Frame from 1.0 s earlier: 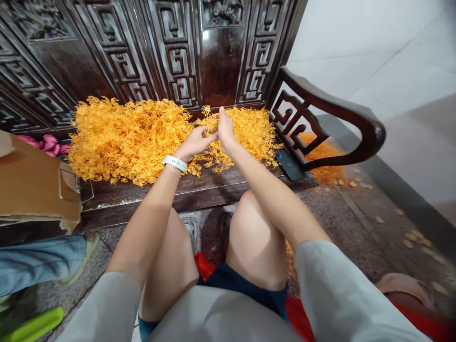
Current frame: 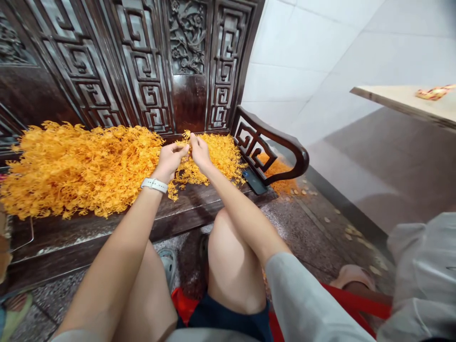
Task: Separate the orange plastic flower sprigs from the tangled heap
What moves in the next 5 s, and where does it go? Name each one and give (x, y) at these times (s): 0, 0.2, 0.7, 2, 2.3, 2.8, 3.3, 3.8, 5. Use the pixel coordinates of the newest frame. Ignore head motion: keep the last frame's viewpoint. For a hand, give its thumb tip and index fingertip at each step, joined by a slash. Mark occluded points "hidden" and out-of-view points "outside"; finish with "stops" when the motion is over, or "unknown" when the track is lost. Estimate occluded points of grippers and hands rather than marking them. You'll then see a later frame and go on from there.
orange plastic flower sprig: (185, 149) (184, 145) (170, 151) (180, 162) (163, 160) (173, 155) (173, 152) (153, 152) (154, 154)
left hand: (194, 144)/(187, 149) (192, 141)/(186, 148) (162, 119)/(166, 139) (189, 144)/(185, 152) (167, 134)/(167, 145) (179, 150)/(179, 144) (175, 147)/(177, 148) (152, 139)/(152, 139) (161, 141)/(155, 141)

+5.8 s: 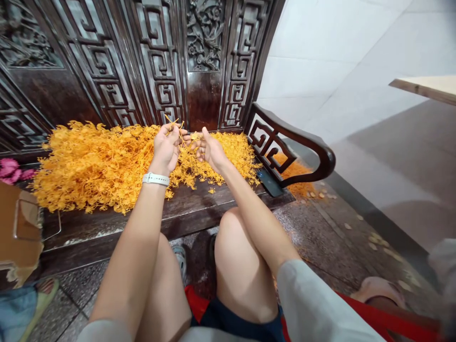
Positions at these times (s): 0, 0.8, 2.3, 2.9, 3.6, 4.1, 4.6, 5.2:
orange plastic flower sprig: (181, 141) (195, 151) (182, 148) (186, 139) (174, 145) (197, 132) (203, 131) (201, 140)
left hand: (180, 123)/(178, 127) (204, 150)/(199, 154) (192, 136)/(182, 139) (197, 137)/(188, 141) (180, 131)/(175, 138) (197, 133)/(195, 134) (193, 139)/(188, 136) (197, 140)/(195, 150)
right hand: (196, 129)/(193, 138) (201, 162)/(206, 159) (195, 139)/(196, 138) (189, 143)/(194, 146) (200, 139)/(199, 140) (193, 138)/(198, 148) (211, 132)/(213, 141) (204, 130)/(202, 145)

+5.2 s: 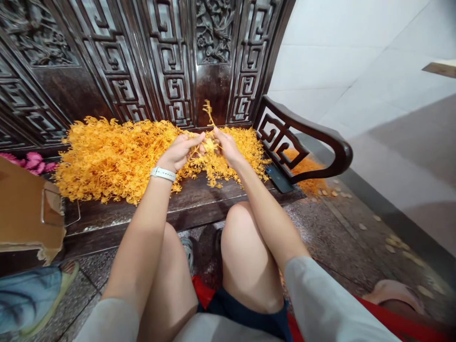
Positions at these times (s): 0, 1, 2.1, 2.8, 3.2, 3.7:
orange plastic flower sprig: (210, 135) (207, 132) (201, 133) (192, 130) (194, 133) (193, 128)
left hand: (206, 135)/(204, 145) (216, 136)/(212, 140) (209, 138)/(200, 146) (165, 115)/(180, 117) (178, 112)/(194, 117) (183, 127)/(187, 107)
right hand: (213, 125)/(211, 140) (219, 122)/(221, 138) (233, 110)/(227, 133) (229, 139)/(222, 137) (213, 134)/(216, 116) (202, 136)/(201, 142)

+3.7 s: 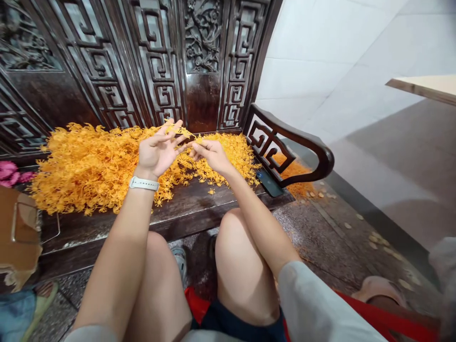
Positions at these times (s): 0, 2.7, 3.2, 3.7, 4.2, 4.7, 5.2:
orange plastic flower sprig: (184, 135) (187, 135) (192, 136) (191, 135) (192, 134) (175, 129) (150, 133)
left hand: (173, 135)/(177, 114) (211, 141)/(197, 145) (200, 131)/(203, 141) (196, 127)/(199, 142) (191, 130)/(195, 142) (169, 124)/(181, 138) (142, 116)/(152, 133)
right hand: (193, 143)/(192, 149) (204, 129)/(198, 142) (209, 125)/(203, 141) (201, 123)/(197, 143) (204, 122)/(204, 143) (225, 117)/(218, 144) (219, 134)/(217, 141)

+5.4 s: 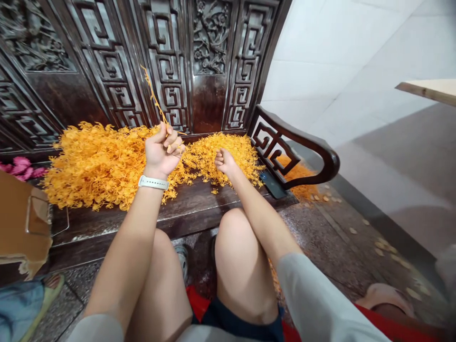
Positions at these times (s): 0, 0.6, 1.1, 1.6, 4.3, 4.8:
orange plastic flower sprig: (167, 129) (203, 142) (203, 144) (190, 130) hidden (197, 137)
left hand: (166, 116)/(171, 134) (220, 173)/(209, 179) (206, 136)/(205, 136) (201, 137)/(193, 129) unknown
right hand: (220, 151)/(219, 152) (211, 134)/(209, 135) (210, 137)/(208, 138) (197, 149)/(200, 141) (205, 137)/(205, 138) (200, 141)/(204, 146)

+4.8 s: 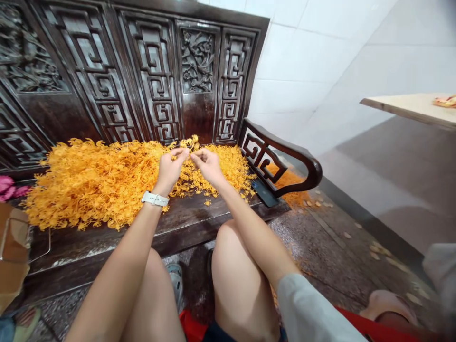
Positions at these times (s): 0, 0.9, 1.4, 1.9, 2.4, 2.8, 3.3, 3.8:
orange plastic flower sprig: (185, 149) (184, 153) (186, 163) (164, 163) (187, 162) (178, 161) (155, 159) (177, 162)
left hand: (192, 150)/(189, 153) (190, 152)/(187, 159) (192, 154)/(188, 157) (169, 150)/(164, 157) (191, 159)/(186, 162) (179, 157)/(175, 158) (165, 151)/(161, 158) (181, 156)/(175, 161)
right hand: (188, 153)/(193, 158) (206, 145)/(199, 148) (193, 155)/(200, 161) (213, 278)/(194, 268) (200, 151)/(200, 154) (179, 161)/(183, 156) (169, 199)/(172, 197) (198, 142)/(195, 147)

